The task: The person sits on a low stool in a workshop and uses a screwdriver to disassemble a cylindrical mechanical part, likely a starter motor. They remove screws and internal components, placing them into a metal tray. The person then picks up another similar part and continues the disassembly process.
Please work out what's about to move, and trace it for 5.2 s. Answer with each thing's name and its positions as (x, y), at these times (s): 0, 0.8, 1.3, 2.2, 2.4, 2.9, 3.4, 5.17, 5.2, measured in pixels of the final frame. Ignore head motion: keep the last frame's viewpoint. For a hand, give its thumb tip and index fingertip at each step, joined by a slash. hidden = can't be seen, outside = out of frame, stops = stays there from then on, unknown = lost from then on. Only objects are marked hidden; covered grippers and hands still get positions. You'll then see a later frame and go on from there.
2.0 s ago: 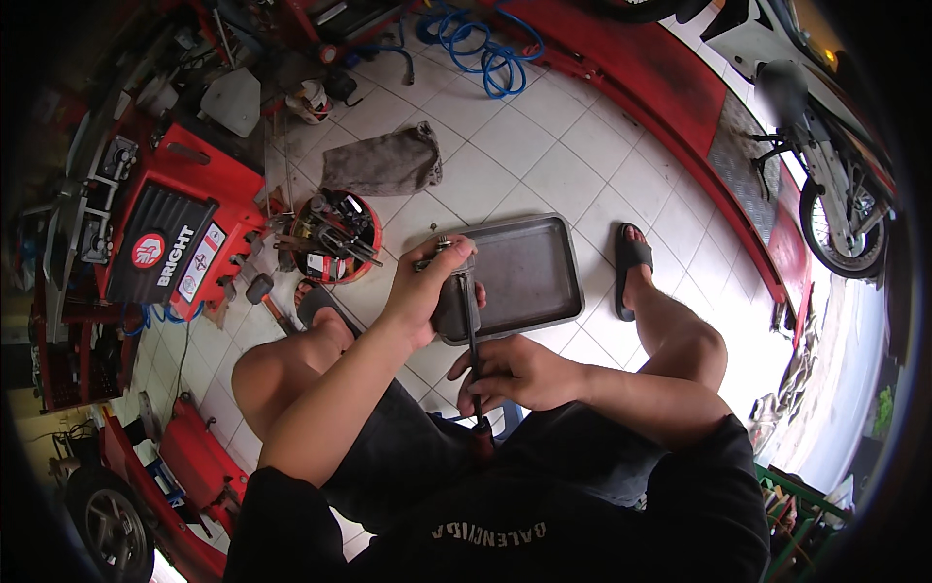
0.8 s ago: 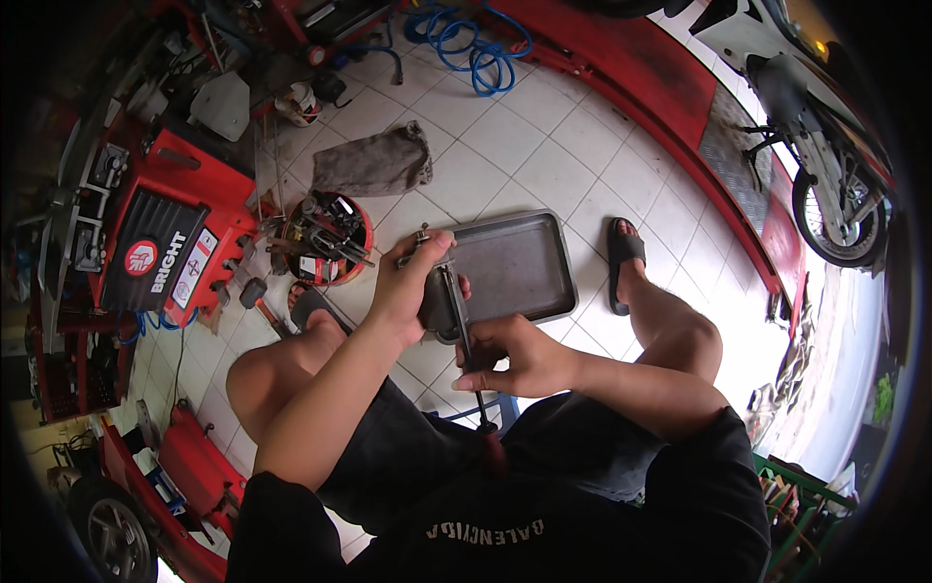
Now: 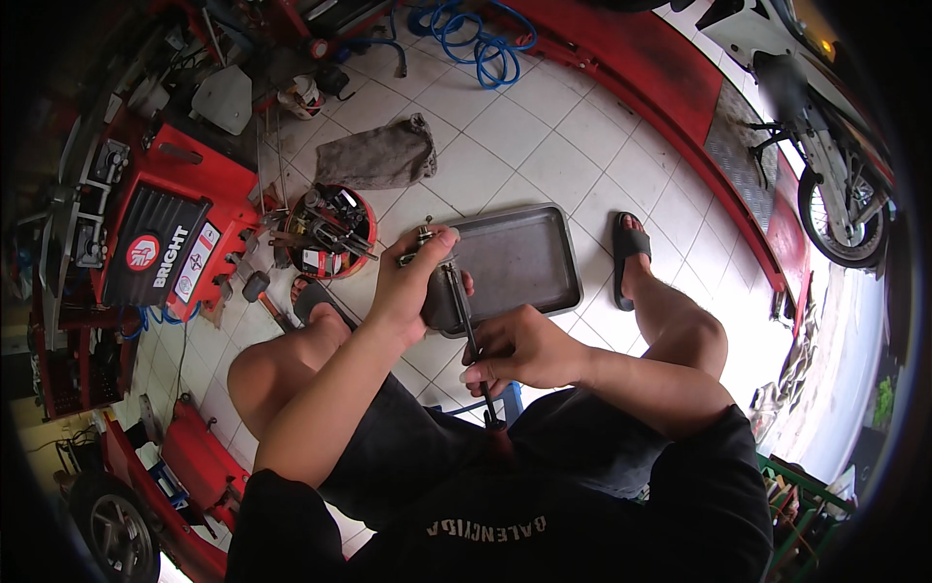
red-handled screwdriver: (481, 376) (489, 375) (487, 372) (491, 365) (488, 370) (483, 370) (491, 365) (501, 266) (499, 269)
cylindrical starter motor body: (441, 296) (445, 294) (442, 293) (443, 291) (441, 291) (440, 290) (437, 288) (415, 276) (410, 272)
starter motor end cap: (427, 245) (428, 243) (424, 242) (424, 241) (422, 241) (421, 240) (422, 241) (379, 239) (369, 238)
left hand: (448, 234)/(450, 236) (452, 235)/(449, 237) (445, 230)/(444, 234) (449, 229)/(446, 236) (447, 229)/(444, 236) (443, 227)/(445, 235) (432, 221)/(441, 237) (394, 213)/(399, 228) (388, 207)/(393, 223)
right hand: (469, 371)/(472, 367) (469, 364)/(476, 369) (467, 371)/(466, 360) (477, 369)/(465, 359) (479, 381)/(473, 369) (472, 376)/(475, 372) (465, 355)/(486, 380) (460, 262)/(468, 271) (463, 261)/(471, 272)

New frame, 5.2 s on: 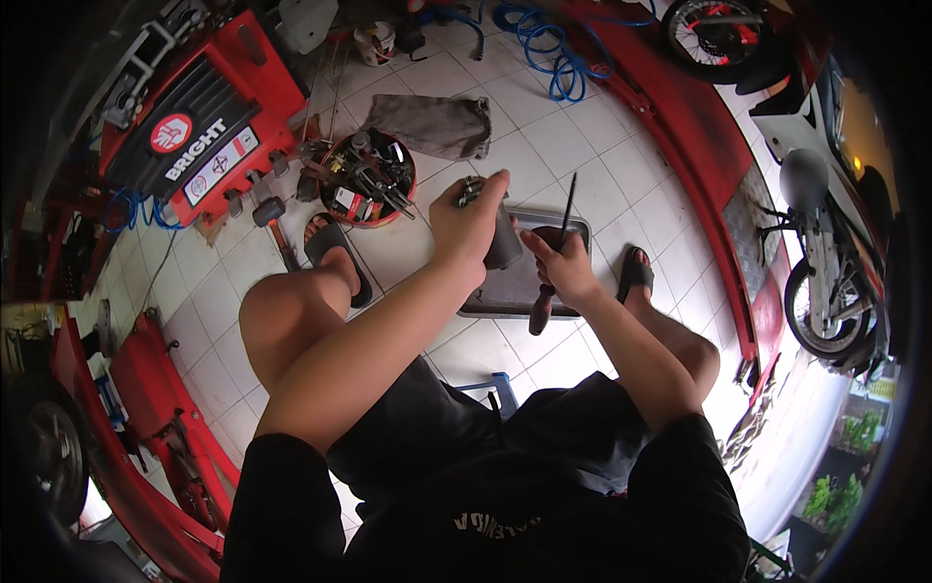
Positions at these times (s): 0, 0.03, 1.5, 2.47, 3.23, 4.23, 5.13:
red-handled screwdriver: (558, 255) (552, 258) (487, 300) (619, 292) (607, 287) (734, 248) (726, 235)
cylindrical starter motor body: (498, 238) (494, 233) (400, 204) (557, 307) (552, 323) (524, 316) (474, 258)
starter motor end cap: (473, 192) (464, 188) (363, 145) (585, 274) (586, 302) (689, 248) (704, 238)
left hand: (502, 174)/(493, 189) (499, 167)/(490, 183) (376, 142)/(391, 166) (605, 311)/(603, 266) (566, 350)/(601, 259) (525, 345)/(560, 308) (486, 270)/(480, 240)
right hand: (523, 240)/(524, 252) (522, 241)/(523, 254) (469, 288)/(483, 288) (589, 325)/(590, 254) (593, 337)/(588, 269) (677, 285)/(683, 211) (710, 261)/(691, 249)

